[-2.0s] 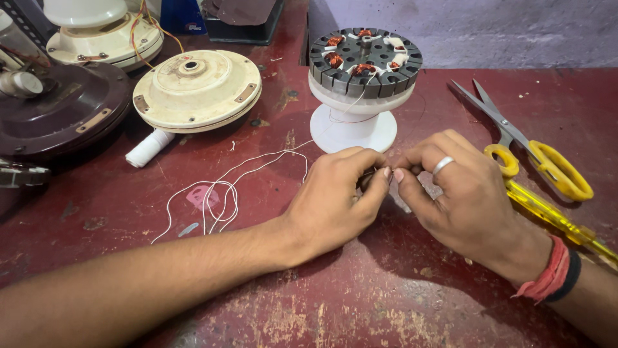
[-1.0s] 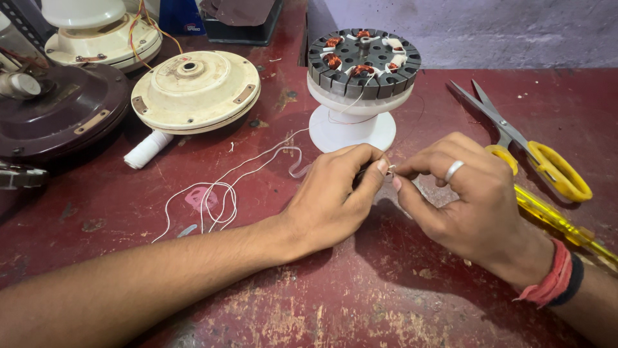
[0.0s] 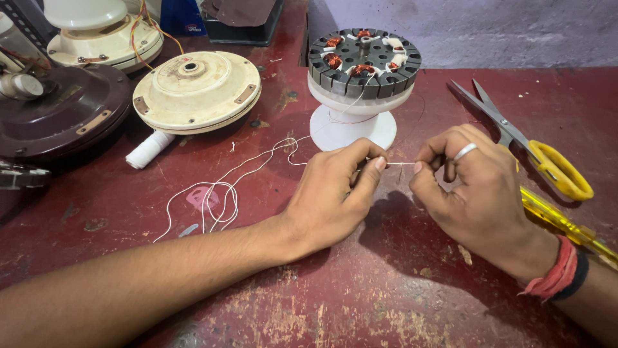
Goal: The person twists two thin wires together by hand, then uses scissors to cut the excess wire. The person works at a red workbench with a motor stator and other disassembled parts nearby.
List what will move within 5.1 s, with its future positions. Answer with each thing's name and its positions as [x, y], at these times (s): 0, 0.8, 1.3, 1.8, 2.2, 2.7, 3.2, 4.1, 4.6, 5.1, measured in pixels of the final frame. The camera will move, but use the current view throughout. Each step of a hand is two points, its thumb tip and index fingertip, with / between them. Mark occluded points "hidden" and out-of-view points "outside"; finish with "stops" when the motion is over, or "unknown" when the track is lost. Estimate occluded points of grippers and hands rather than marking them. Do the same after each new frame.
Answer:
short thin copper wire: [400, 173] [379, 164] [383, 174] [390, 170] [388, 171] [385, 173] [380, 165] [388, 167] [387, 167] [390, 178]
left hand: [381, 161]/[380, 164] [372, 155]/[372, 157] [371, 154]/[372, 158] [382, 152]/[356, 191] [379, 175]/[346, 192] [368, 153]/[351, 184] [376, 155]/[390, 154] [389, 168]/[390, 173] [380, 160]/[380, 167] [384, 169]/[380, 171]
right hand: [417, 166]/[426, 163] [402, 175]/[400, 144] [398, 172]/[396, 159] [398, 172]/[401, 164] [393, 182]/[403, 178] [398, 171]/[401, 165] [388, 179]/[390, 165] [396, 178]/[389, 163] [399, 180]/[400, 169] [400, 177]/[406, 168]

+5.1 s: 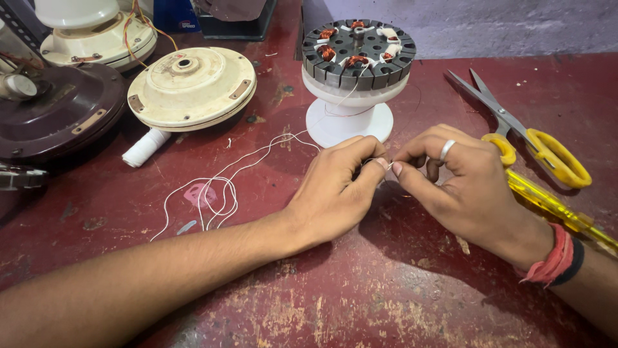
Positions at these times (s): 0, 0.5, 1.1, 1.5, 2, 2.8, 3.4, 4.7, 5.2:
short thin copper wire: [388, 170] [386, 182] [384, 180] [387, 181] [385, 182] [385, 183] [389, 180] [412, 162] [407, 163]
left hand: [382, 161]/[378, 163] [382, 156]/[377, 165] [380, 151]/[373, 166] [379, 149]/[371, 164] [378, 149]/[370, 166] [382, 154]/[374, 169] [384, 155]/[375, 170] [365, 138]/[367, 144] [367, 146]/[363, 148]
right hand: [398, 170]/[403, 161] [401, 170]/[407, 160] [393, 171]/[396, 166] [392, 179]/[395, 164] [393, 173]/[399, 163] [390, 177]/[393, 167] [397, 172]/[401, 156] [427, 149]/[429, 155] [417, 151]/[418, 152]

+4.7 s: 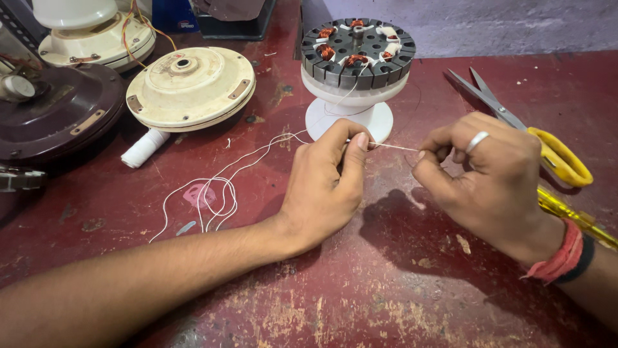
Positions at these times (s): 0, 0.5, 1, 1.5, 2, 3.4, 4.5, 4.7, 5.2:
short thin copper wire: [411, 161] [406, 162] [404, 171] [397, 169] [391, 167] [389, 164] [383, 166] [385, 160] [390, 154]
left hand: [364, 137]/[366, 143] [366, 145]/[363, 148] [358, 157]/[360, 133] [376, 175]/[381, 142] [378, 167]/[379, 160] [378, 163]/[387, 159] [378, 154]/[378, 162] [380, 151]/[379, 168] [382, 158]/[389, 150]
right hand: [426, 149]/[429, 154] [417, 150]/[418, 151] [409, 161]/[410, 155] [414, 164]/[412, 155] [402, 169]/[402, 160] [398, 172]/[403, 159] [387, 178]/[396, 167] [387, 176]/[397, 163] [391, 170]/[406, 160]

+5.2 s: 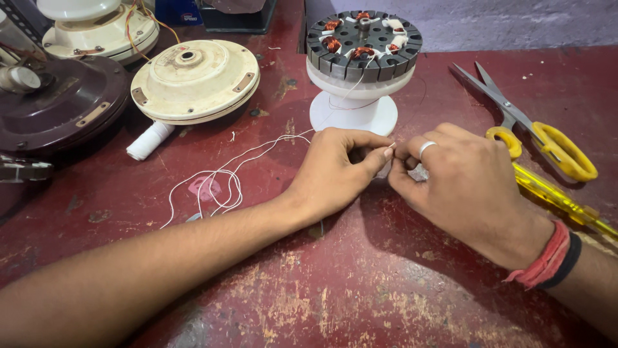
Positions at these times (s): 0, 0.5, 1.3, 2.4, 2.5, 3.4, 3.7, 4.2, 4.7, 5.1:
short thin copper wire: [393, 149] [392, 168] [393, 161] [388, 161] [388, 160] [391, 166] [391, 166] [393, 164] stops
left hand: [386, 153]/[393, 145] [388, 174]/[392, 165] [390, 155]/[394, 158] [375, 142]/[390, 137] [377, 142]/[390, 139] [387, 154]/[386, 150] [387, 158]/[389, 150] [384, 169]/[385, 160] [390, 160]/[385, 160] [389, 158]/[382, 162]
right hand: [395, 164]/[409, 155] [406, 163]/[399, 174] [400, 170]/[397, 146] [403, 160]/[396, 158] [404, 159]/[396, 156] [401, 161]/[397, 158] [402, 166]/[403, 159] [401, 164]/[403, 154] stops

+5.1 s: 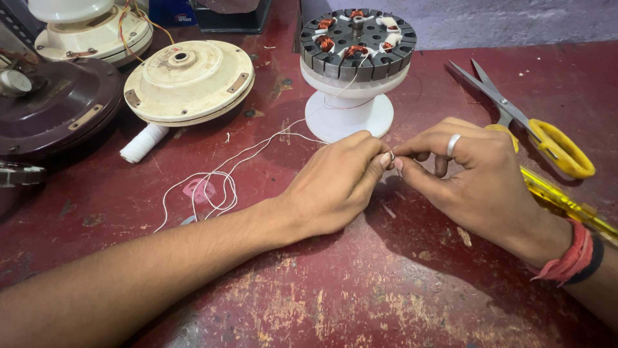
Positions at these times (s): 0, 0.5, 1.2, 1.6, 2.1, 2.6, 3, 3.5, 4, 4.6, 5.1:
short thin copper wire: [392, 159] [398, 158] [402, 156] [397, 164] [389, 163] [388, 164] [386, 165] [387, 163] [394, 160] [395, 159] [385, 139]
left hand: [386, 157]/[379, 162] [388, 158]/[384, 157] [375, 157]/[379, 153] [376, 168]/[372, 168] [380, 156]/[379, 160] [375, 164]/[385, 156] [371, 160]/[377, 161] [369, 161]/[375, 161] [390, 161]/[395, 147] [380, 159]/[382, 160] [376, 141]/[384, 141]
right hand: [401, 165]/[398, 150] [404, 163]/[415, 152] [411, 159]/[422, 150] [406, 169]/[411, 157] [402, 170]/[395, 141] [399, 170]/[401, 156] [394, 168]/[404, 157] [397, 162]/[405, 157] [399, 167]/[399, 156] [406, 157]/[411, 149] [514, 137]/[535, 127]

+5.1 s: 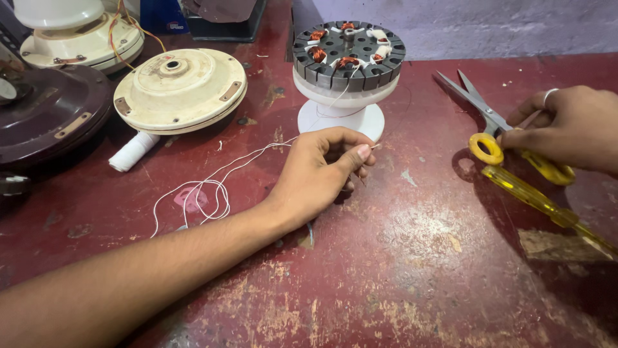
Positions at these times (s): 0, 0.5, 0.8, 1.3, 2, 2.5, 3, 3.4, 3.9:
yellow-handled scissors: [501, 126] [505, 129] [524, 69] [433, 103] [408, 141] [410, 137] [416, 137] [552, 56] [490, 119]
left hand: [368, 148]/[375, 148] [362, 145]/[369, 142] [354, 130]/[365, 131] [351, 124]/[361, 124] [343, 131]/[354, 125] [349, 124]/[354, 125] [344, 126]/[355, 114] [351, 123]/[353, 117] [342, 115]/[344, 120]
right hand: [500, 144]/[519, 134] [499, 160]/[539, 111] [563, 54]/[528, 60] [457, 162]/[437, 98] [432, 197]/[414, 135] [448, 187]/[421, 133] [453, 196]/[424, 136] [532, 95]/[561, 57] [499, 153]/[502, 117]

